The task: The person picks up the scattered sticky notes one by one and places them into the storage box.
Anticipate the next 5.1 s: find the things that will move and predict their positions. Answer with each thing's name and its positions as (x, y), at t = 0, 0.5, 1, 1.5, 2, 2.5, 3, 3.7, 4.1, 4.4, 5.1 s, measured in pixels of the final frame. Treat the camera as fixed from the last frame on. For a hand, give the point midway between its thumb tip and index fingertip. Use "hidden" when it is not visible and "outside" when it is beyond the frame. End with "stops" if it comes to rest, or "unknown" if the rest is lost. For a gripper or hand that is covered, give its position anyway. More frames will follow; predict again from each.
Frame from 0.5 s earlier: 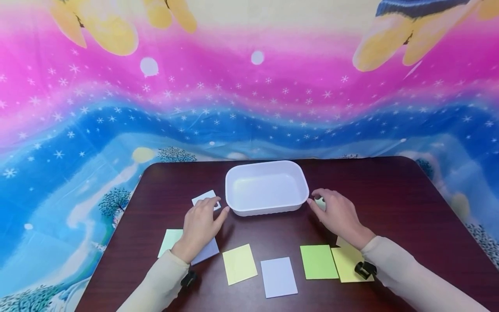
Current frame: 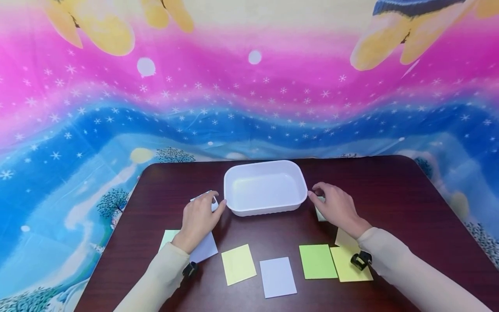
left hand: (223, 199) (225, 196) (226, 198) (227, 200) (228, 199) (227, 199) (227, 199) (227, 201) (227, 201) (228, 200) (236, 206)
right hand: (314, 192) (311, 188) (311, 190) (310, 190) (310, 191) (311, 195) (312, 198) (311, 199) (312, 198) (312, 200) (310, 212)

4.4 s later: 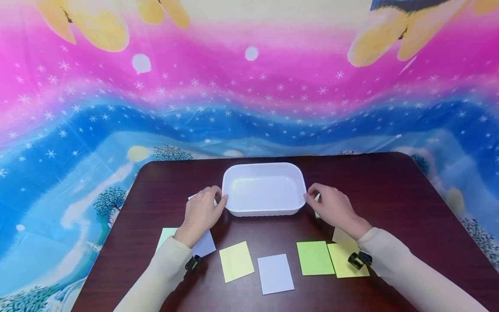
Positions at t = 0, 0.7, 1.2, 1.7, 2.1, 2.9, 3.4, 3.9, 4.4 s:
left hand: (226, 198) (233, 204) (242, 212) (248, 220) (254, 222) (264, 230) (268, 232) (273, 233) (274, 233)
right hand: (309, 197) (307, 209) (306, 218) (310, 222) (313, 220) (321, 214) (326, 207) (327, 201) (322, 201)

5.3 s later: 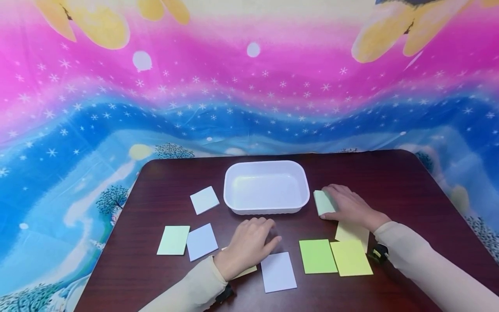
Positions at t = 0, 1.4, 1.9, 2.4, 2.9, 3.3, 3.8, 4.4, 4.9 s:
pale green sticky note pad: (327, 203) (329, 201) (330, 202) (330, 203) (329, 200) (329, 197) (328, 196) (324, 195) (320, 196)
left hand: (280, 234) (286, 235) (286, 234) (288, 233) (291, 230) (292, 227) (290, 225) (286, 221) (282, 219)
right hand: (325, 203) (323, 201) (329, 192) (330, 193) (329, 192) (331, 189) (329, 189) (325, 188) (320, 189)

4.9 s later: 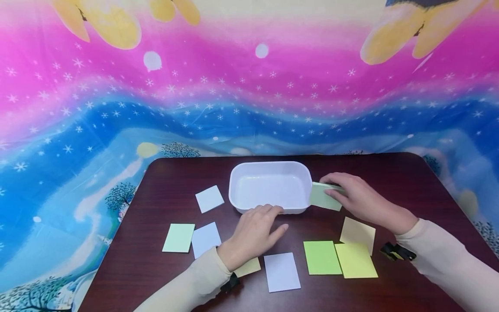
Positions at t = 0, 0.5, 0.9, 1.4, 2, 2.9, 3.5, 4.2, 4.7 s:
pale green sticky note pad: (326, 197) (322, 197) (320, 196) (315, 194) (312, 192) (305, 189) (298, 192) (287, 185) (279, 184)
left hand: (287, 219) (283, 216) (280, 214) (274, 210) (267, 206) (258, 200) (254, 201) (249, 195) (247, 193)
right hand: (326, 190) (322, 190) (320, 189) (317, 187) (313, 185) (307, 181) (299, 184) (287, 179) (280, 177)

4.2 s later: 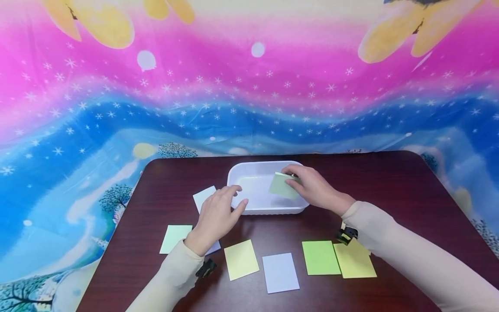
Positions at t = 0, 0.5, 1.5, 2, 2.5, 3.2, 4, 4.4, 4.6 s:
pale green sticky note pad: (285, 185) (277, 185) (261, 189) (258, 194) (257, 196) (254, 199) stops
right hand: (285, 179) (278, 178) (261, 181) (257, 185) (255, 188) (251, 190) stops

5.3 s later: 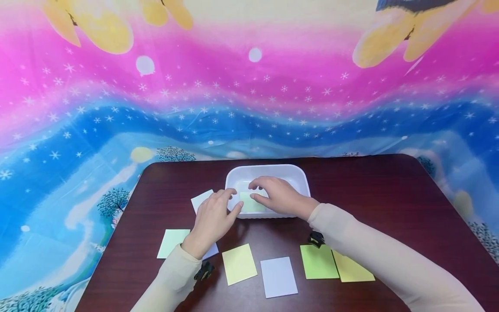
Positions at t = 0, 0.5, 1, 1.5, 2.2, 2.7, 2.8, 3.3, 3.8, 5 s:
left hand: (241, 199) (243, 202) (246, 205) (246, 208) (248, 213) (244, 216) (243, 217) (240, 217) (236, 218) (224, 213)
right hand: (252, 193) (254, 196) (258, 203) (261, 208) (261, 219) (259, 223) (258, 224) (256, 227) (253, 232) (245, 235)

